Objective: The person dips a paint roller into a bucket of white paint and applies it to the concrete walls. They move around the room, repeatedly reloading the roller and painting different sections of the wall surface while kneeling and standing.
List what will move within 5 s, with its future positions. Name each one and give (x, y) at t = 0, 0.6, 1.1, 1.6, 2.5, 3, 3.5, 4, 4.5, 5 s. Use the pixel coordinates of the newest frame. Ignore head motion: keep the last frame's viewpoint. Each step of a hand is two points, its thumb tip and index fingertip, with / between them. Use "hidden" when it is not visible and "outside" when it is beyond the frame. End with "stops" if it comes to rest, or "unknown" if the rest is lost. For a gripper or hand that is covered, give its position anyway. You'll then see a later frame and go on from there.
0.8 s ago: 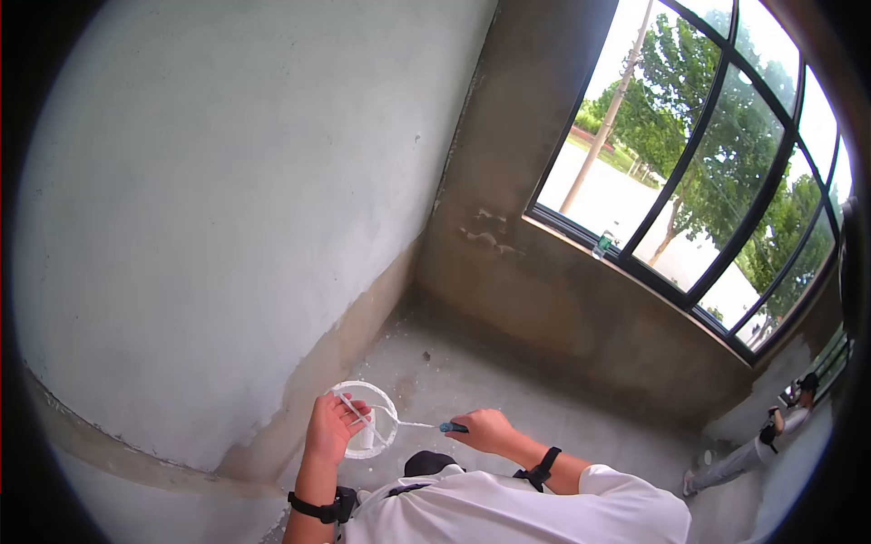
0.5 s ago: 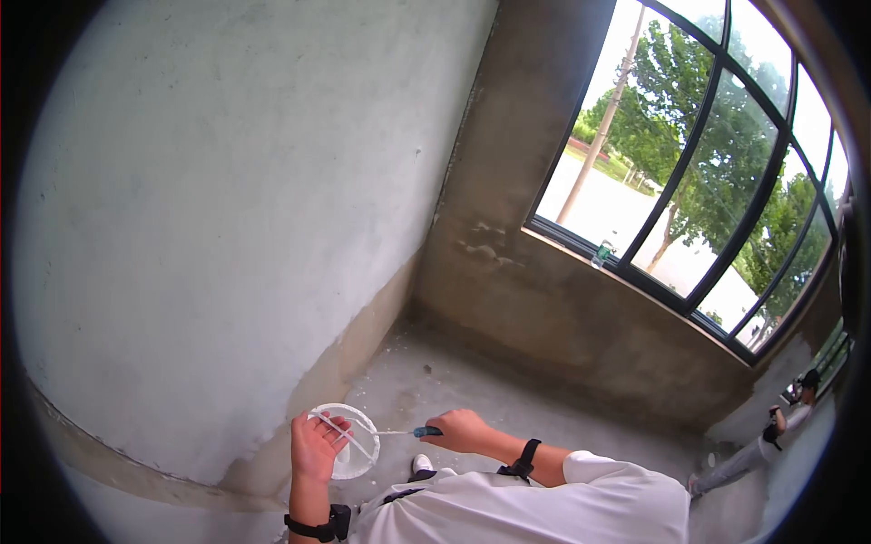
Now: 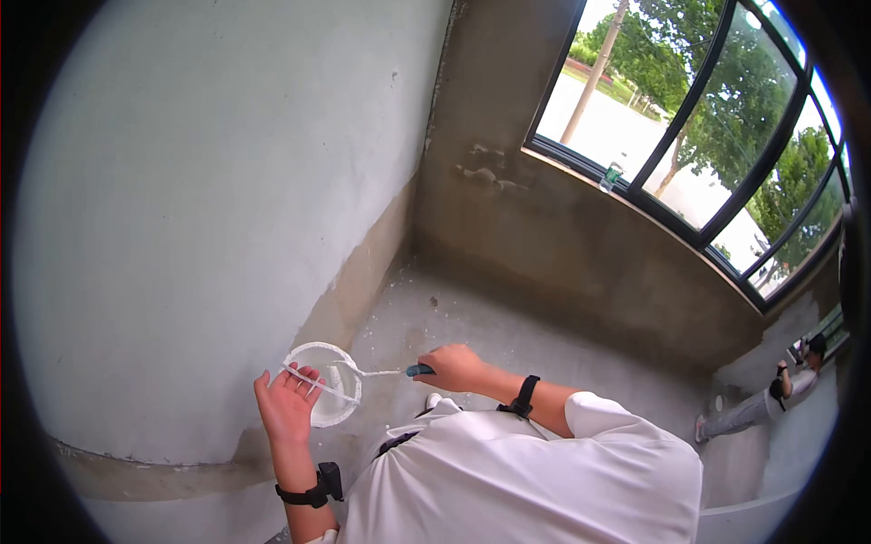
white paint bucket: (323, 385) (363, 341) (380, 317) (359, 323) (340, 480) (350, 475) (360, 441) (366, 425) (370, 418) (379, 423)
paint roller with blue handle: (370, 374) (404, 340) (420, 311) (389, 288) (366, 271) (344, 321) (363, 290) (376, 257) (352, 302) (350, 287)
left hand: (265, 371)/(295, 367) (302, 322)/(332, 326) (320, 303)/(345, 306) (306, 324)/(328, 327) (304, 497)/(324, 498) (317, 495)/(335, 496) (325, 457)/(343, 459) (335, 439)/(351, 442) (339, 432)/(354, 434) (350, 441)/(366, 443)
right hand: (419, 379)/(428, 372) (453, 350)/(460, 346) (467, 324)/(472, 321) (429, 299)/(432, 302) (370, 286)/(367, 297) (354, 336)/(357, 352) (364, 296)/(365, 313) (376, 271)/(375, 287) (366, 316)/(371, 332) (353, 305)/(352, 321)

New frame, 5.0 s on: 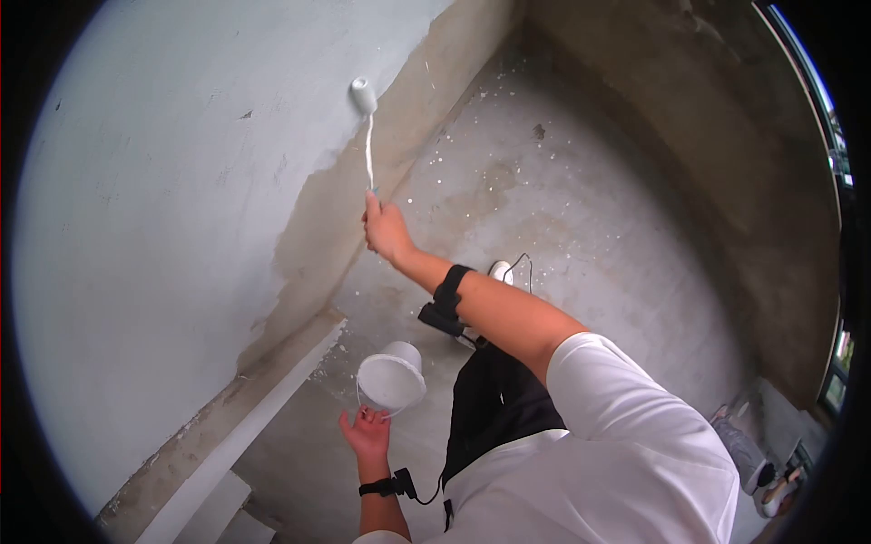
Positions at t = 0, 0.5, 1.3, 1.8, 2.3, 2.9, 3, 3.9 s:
white paint bucket: (391, 378) (388, 424) (600, 383) (662, 251) (607, 170) (587, 106) (596, 105) (672, 131)
paint roller with blue handle: (369, 150) (382, 252) (550, 279) (629, 16) (580, 7) outside outside (689, 45)
left hand: (344, 408)/(364, 410) (338, 436)/(361, 427) (530, 377)/(575, 342) (556, 278)/(527, 237) (487, 410)/(473, 401) (440, 406)/(434, 388) (442, 399)/(444, 379) (471, 400)/(472, 380)
right hand: (367, 192)/(365, 221) (408, 314)/(430, 317) (582, 397)/(561, 375) (672, 164)/(661, 175) (615, 100)/(606, 109) (628, 42)/(635, 61) (640, 43)/(647, 60) (690, 93)/(690, 102)

